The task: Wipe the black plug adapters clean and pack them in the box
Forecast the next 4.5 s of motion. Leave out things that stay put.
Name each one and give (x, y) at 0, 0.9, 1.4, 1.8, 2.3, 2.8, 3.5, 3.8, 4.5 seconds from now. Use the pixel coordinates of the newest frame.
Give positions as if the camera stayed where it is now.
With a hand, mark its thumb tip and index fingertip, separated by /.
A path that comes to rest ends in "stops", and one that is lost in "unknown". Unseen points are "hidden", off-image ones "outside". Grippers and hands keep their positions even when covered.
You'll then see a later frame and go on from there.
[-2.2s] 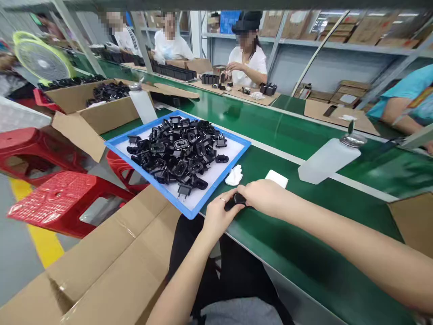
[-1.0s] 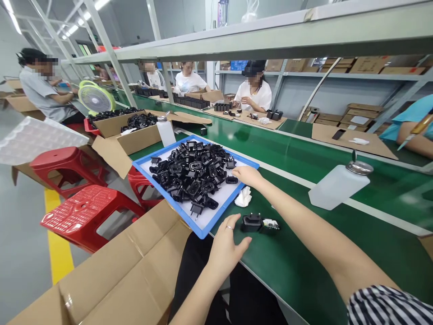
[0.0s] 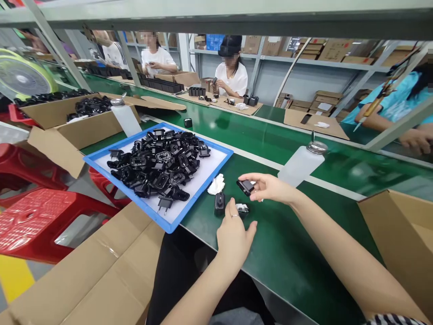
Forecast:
black plug adapter: (242, 210) (246, 220) (246, 219) (248, 216) (250, 217) (254, 219) (253, 216) (253, 217) (229, 207)
black pronged adapter cap: (246, 187) (251, 216) (250, 215) (253, 214) (255, 215) (257, 217) (255, 215) (255, 215) (230, 203)
left hand: (251, 219)/(233, 199) (252, 222)/(245, 207) (252, 223)/(248, 207) (252, 221)/(249, 206) (255, 224)/(253, 213) (251, 222)/(250, 215) (253, 226)/(248, 221) (251, 225)/(248, 215) (237, 214)/(212, 190)
right hand: (250, 197)/(237, 179) (254, 218)/(256, 216) (257, 216)/(256, 215) (256, 216)/(257, 216) (256, 225)/(250, 212) (257, 224)/(259, 221) (256, 229)/(259, 224) (256, 227)/(256, 219) (237, 208)/(228, 191)

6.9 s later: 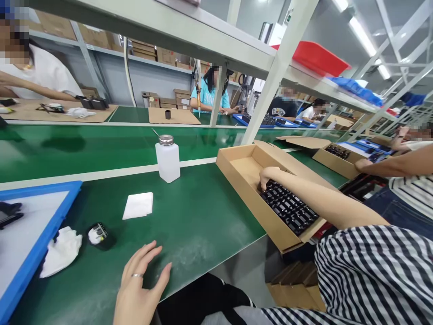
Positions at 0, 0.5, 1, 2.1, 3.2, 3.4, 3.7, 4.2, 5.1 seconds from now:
black plug adapter: (99, 236) (99, 236) (99, 236) (99, 271) (105, 259) (106, 263) (108, 260) (108, 260) (119, 259)
black pronged adapter cap: hidden hidden outside outside outside outside outside outside (113, 237)
folded white wiping cloth: (138, 205) (138, 205) (138, 205) (79, 260) (109, 276) (131, 284) (145, 217) (142, 214) (145, 208)
left hand: (168, 264)/(161, 249) (158, 266)/(156, 254) (101, 249)/(74, 240) (116, 267)/(84, 243) (118, 266)/(76, 244) (119, 268)/(81, 242) (114, 275)/(84, 249) outside (135, 261)/(108, 247)

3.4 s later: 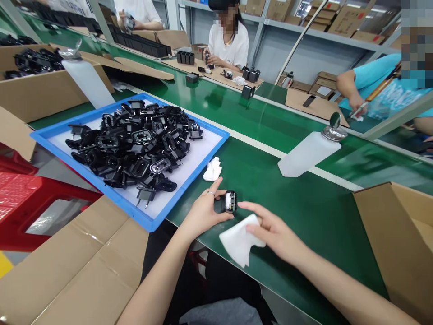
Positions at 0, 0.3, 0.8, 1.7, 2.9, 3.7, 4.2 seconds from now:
black plug adapter: (226, 202) (228, 202) (228, 202) (231, 207) (240, 215) (240, 211) (240, 209)
black pronged adapter cap: (166, 184) (166, 184) (164, 184) (242, 191) (244, 206) stops
folded white wiping cloth: (241, 239) (259, 192) (257, 186) (262, 185) stops
left hand: (231, 214)/(221, 176) (227, 215)/(222, 183) (159, 183)/(162, 177) (242, 220)/(230, 192) (248, 220)/(236, 197) (249, 219)/(237, 194) (251, 220)/(239, 193)
right hand: (246, 228)/(236, 206) (258, 181)/(252, 178) (256, 177)/(251, 170) (238, 192)/(246, 198) (239, 211)/(253, 217) stops

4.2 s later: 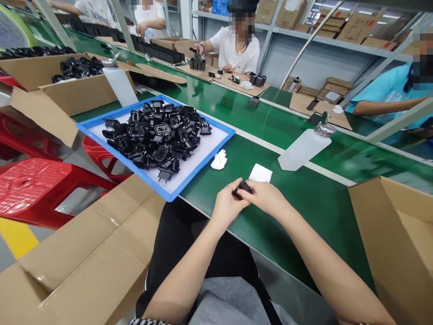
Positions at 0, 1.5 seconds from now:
right hand: (240, 190)/(250, 197) (240, 192)/(238, 180)

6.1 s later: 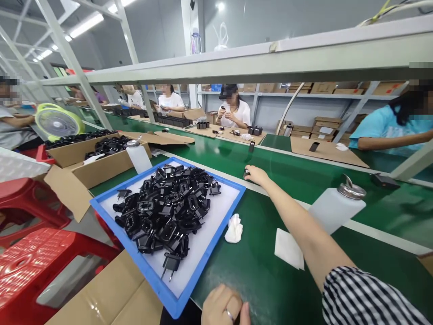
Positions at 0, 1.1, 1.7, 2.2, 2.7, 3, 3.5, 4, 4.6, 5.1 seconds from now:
black plug adapter: (247, 173) (262, 257) (259, 259) (260, 258) (257, 263) (259, 259) (252, 264) (264, 263) stops
folded white wiping cloth: (289, 248) (276, 234) (270, 253) (281, 237) (271, 261) (272, 278) (270, 268) (401, 251) (361, 184) (361, 186)
left hand: (239, 297)/(242, 310) (263, 282)/(246, 249) (264, 264)/(246, 239) (264, 266)/(250, 245) (263, 267)/(255, 261) (258, 265)/(254, 259) (265, 269)/(260, 260) (265, 273)/(258, 260) stops
right hand: (246, 177)/(244, 169) (278, 232)/(274, 219) (274, 248)/(261, 222) (285, 239)/(282, 216) (276, 273)/(279, 252) (282, 279)/(277, 242) (281, 278)/(268, 252) (391, 233)/(363, 209) (364, 189)/(376, 165) (363, 190)/(371, 166)

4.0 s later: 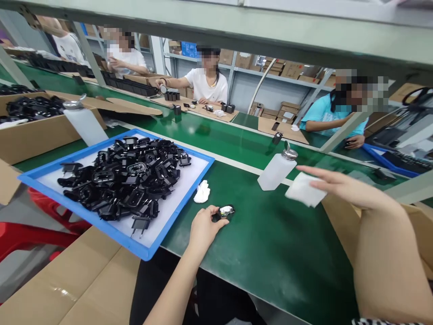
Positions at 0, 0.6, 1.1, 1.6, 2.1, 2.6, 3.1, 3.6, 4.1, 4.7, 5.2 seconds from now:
folded white wiping cloth: (306, 189) (294, 148) (294, 150) (293, 153) (296, 151) (292, 152) (296, 149) (296, 149) (294, 153) (228, 199) (238, 212)
right hand: (303, 179)/(293, 167) (296, 152)/(305, 135) (295, 153)/(303, 136) (295, 158)/(301, 139) (298, 158)/(305, 138) (298, 157)/(304, 138) (298, 153)/(308, 137) (298, 154)/(306, 138) (296, 155)/(305, 138) (235, 199)/(235, 177) (246, 213)/(242, 189)

